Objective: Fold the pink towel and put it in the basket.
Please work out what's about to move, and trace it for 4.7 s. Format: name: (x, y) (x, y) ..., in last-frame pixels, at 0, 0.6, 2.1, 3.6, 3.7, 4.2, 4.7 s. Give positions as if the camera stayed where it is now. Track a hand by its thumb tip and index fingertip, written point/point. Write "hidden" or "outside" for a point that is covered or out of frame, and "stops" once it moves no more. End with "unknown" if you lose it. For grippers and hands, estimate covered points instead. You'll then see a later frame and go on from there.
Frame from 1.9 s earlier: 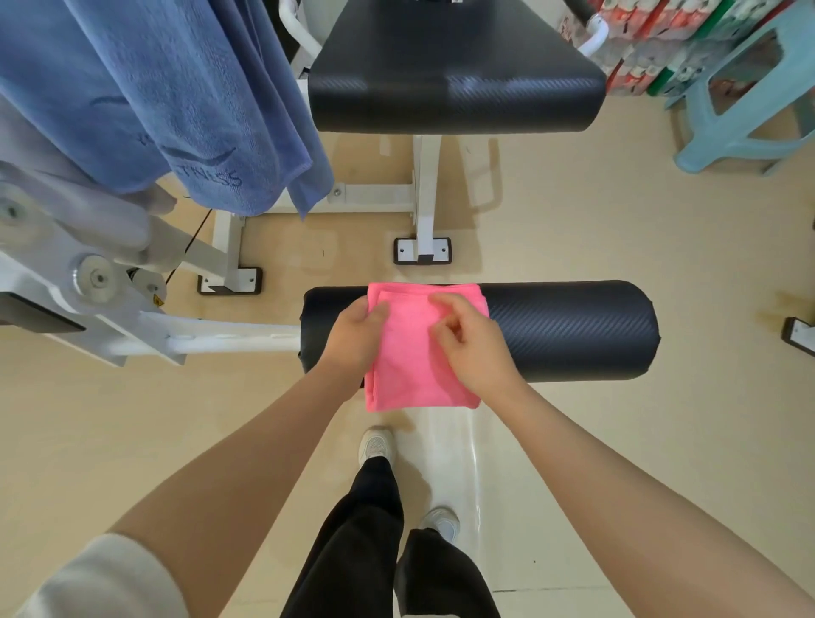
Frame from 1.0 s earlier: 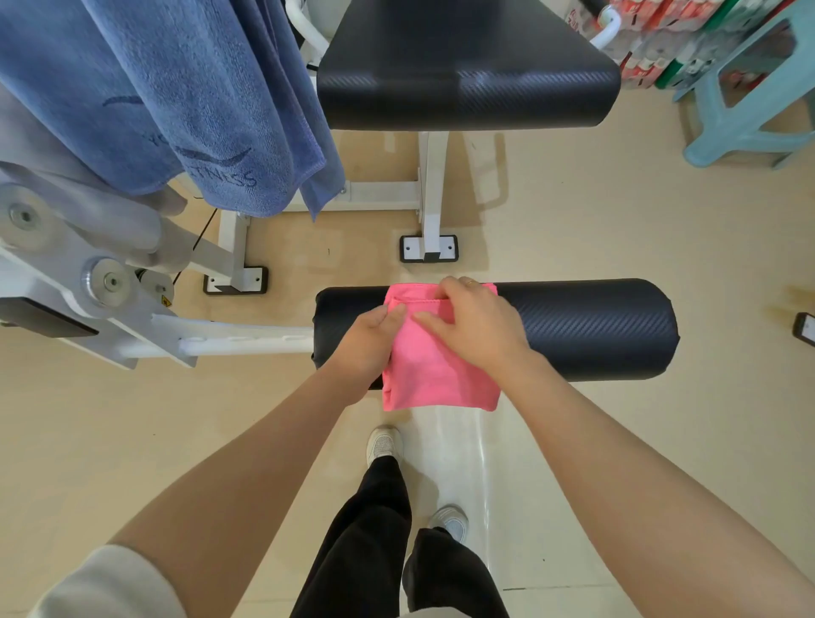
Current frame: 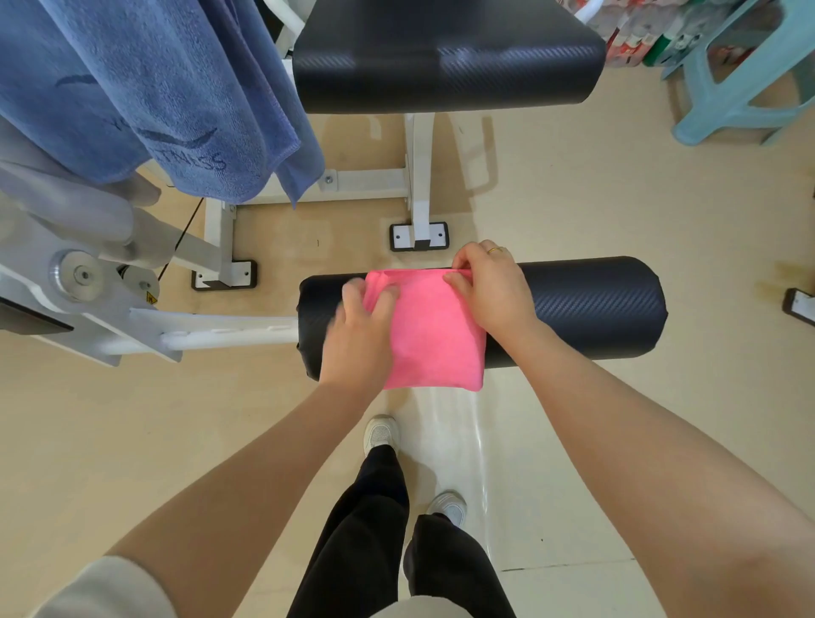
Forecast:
pink towel: (425, 329) (429, 324) outside outside outside outside outside
left hand: (362, 327)/(383, 289) (419, 402)/(398, 289) outside outside outside outside outside
right hand: (449, 270)/(458, 265) (459, 314)/(496, 270) outside outside outside outside outside

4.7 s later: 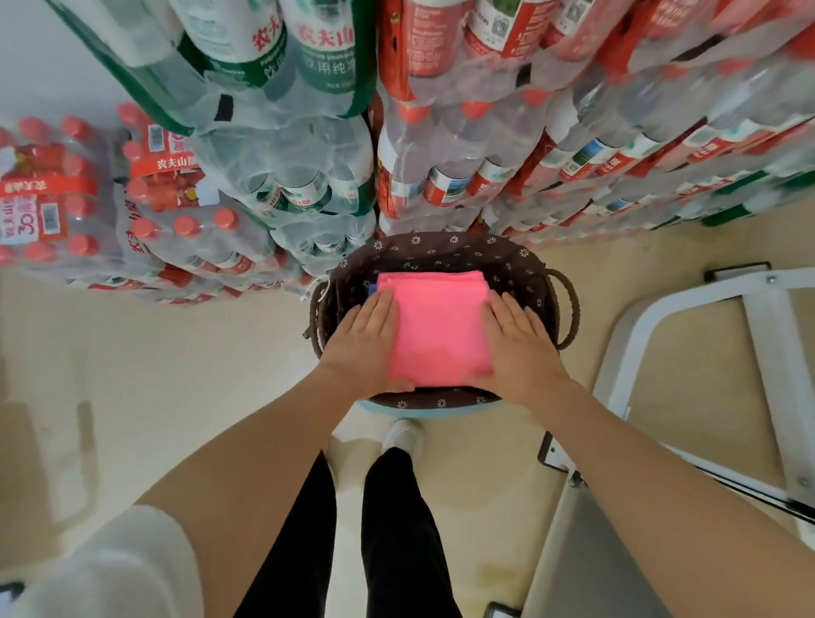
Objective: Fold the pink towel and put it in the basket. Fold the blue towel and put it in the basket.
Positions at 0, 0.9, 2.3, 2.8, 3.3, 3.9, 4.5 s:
right hand: (461, 367)/(482, 293) outside unknown

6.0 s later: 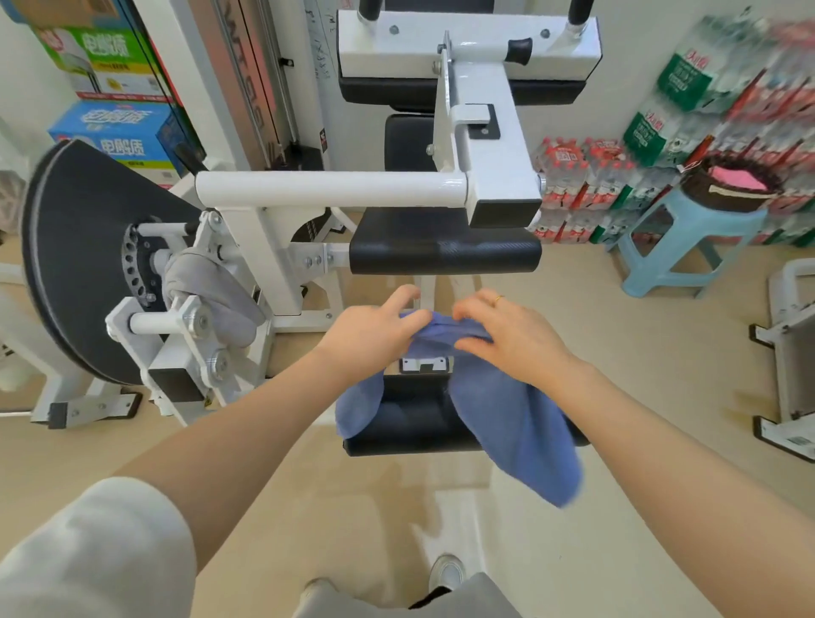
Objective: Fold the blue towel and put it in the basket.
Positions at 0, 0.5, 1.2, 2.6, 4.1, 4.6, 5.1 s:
blue towel: (478, 382) (449, 362) (476, 397) (511, 383) (567, 395) (571, 391) (546, 364)
left hand: (383, 351)/(401, 328) (352, 318)/(356, 317) (511, 329)/(504, 309) (509, 313)/(542, 274) (573, 305)/(594, 302) (582, 312)/(597, 308) (496, 251)/(529, 253)
right hand: (456, 334)/(455, 314) (546, 270)/(531, 267) (509, 316)/(515, 322) (569, 306)/(551, 281) (567, 294)/(577, 313) (574, 296)/(594, 314) (599, 380)/(581, 383)

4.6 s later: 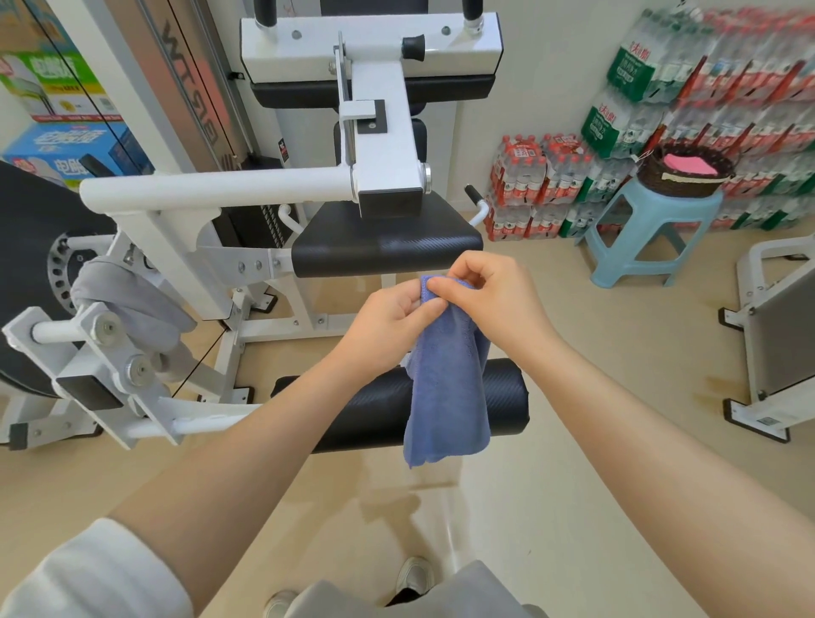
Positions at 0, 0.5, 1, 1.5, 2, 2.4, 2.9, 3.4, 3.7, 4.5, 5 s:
blue towel: (447, 373) (421, 348) (394, 340) (389, 362) (367, 359) (366, 360) (367, 346) (383, 271) (395, 298) (400, 392) (395, 388)
left hand: (440, 293)/(459, 289) (358, 238)/(383, 237) (315, 244)/(341, 247) (267, 274)/(285, 274) (289, 263)/(307, 272) (285, 263)/(298, 269) (253, 271)/(267, 275) (264, 222)/(288, 230) (291, 276)/(305, 279) (320, 362)/(333, 370) (313, 349)/(321, 362)
right hand: (430, 277)/(448, 294) (448, 357)/(442, 363) (488, 332)/(491, 337) (467, 335)/(479, 343) (492, 336)/(477, 327) (508, 372)/(497, 376) (486, 335)/(492, 322) (512, 222)/(506, 223) (503, 290)/(494, 270) (471, 377)/(459, 378) (470, 347)/(473, 339)

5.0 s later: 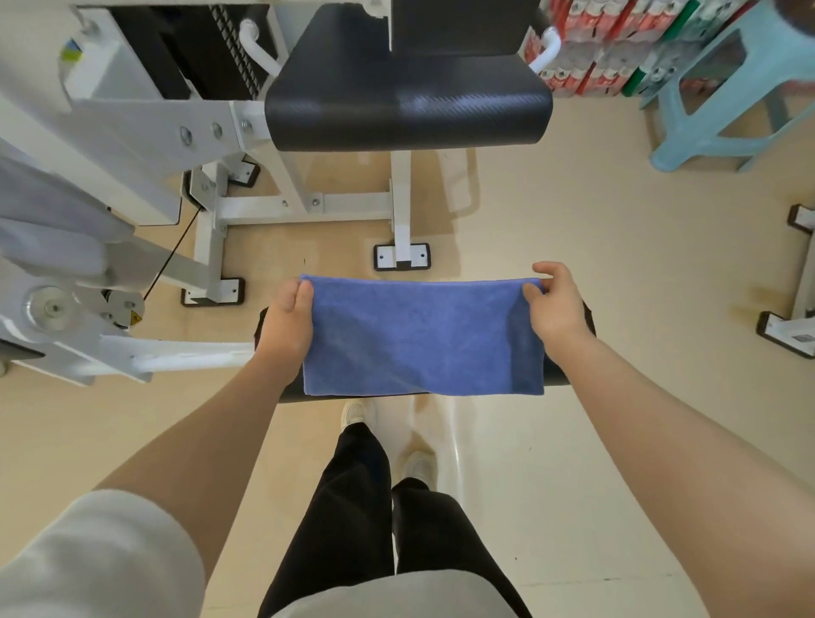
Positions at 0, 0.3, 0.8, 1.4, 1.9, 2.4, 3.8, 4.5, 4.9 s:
blue towel: (423, 336) (422, 342) (426, 360) (429, 352) stops
left hand: (306, 281)/(320, 298) (318, 306)/(323, 320) (330, 350)/(325, 344) (318, 296)/(321, 313) (358, 323)/(350, 286) (353, 397)/(366, 330) (337, 408)/(345, 396) (334, 404)/(315, 402) (327, 405)/(309, 410)
right hand: (531, 283)/(533, 269) (531, 321)/(533, 339) (535, 347)/(542, 351) (538, 297)/(537, 300) (503, 296)/(519, 269) (476, 341)/(495, 294) (412, 368)/(409, 316) stops

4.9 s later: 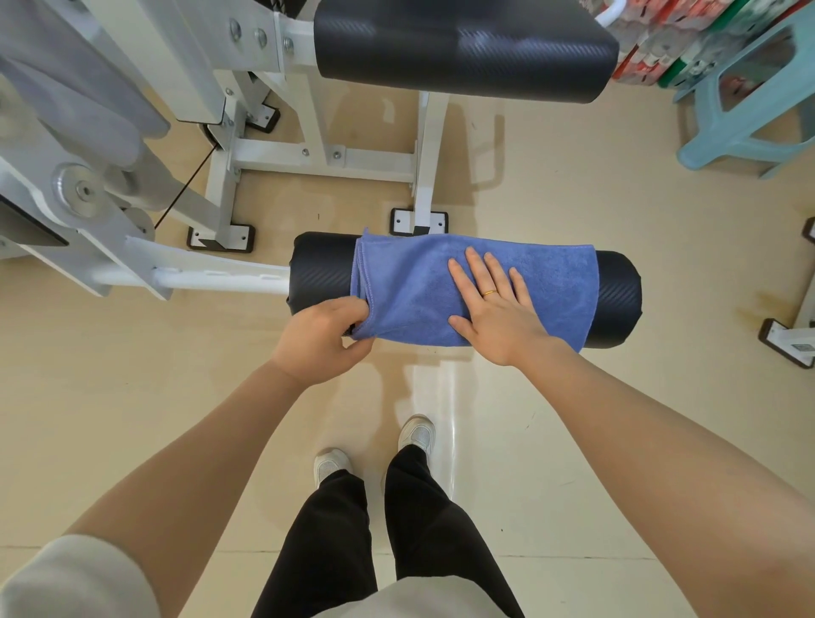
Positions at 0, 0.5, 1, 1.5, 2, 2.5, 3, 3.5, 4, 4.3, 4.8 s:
blue towel: (472, 291) (473, 289) (473, 290) (473, 293) (468, 293) (457, 284) (415, 287) (400, 284) (409, 287) (408, 289) (553, 291)
left hand: (368, 331)/(352, 332) (357, 317)/(353, 325) (417, 301)/(411, 266) (418, 346)/(395, 254) (475, 329)/(484, 261) (478, 319)/(488, 256) (383, 251)/(385, 256) (367, 245)/(360, 194) (366, 339)/(376, 227) (358, 332)/(375, 230) (556, 228)/(539, 225)
right hand: (451, 310)/(455, 256) (447, 319)/(455, 255) (480, 339)/(505, 263) (560, 296)/(589, 259) (571, 283)/(576, 294) (505, 275)/(494, 248) (374, 282)/(386, 246) (395, 316)/(449, 245) (424, 331)/(491, 278) (431, 271)/(441, 278) (605, 285)/(570, 258)

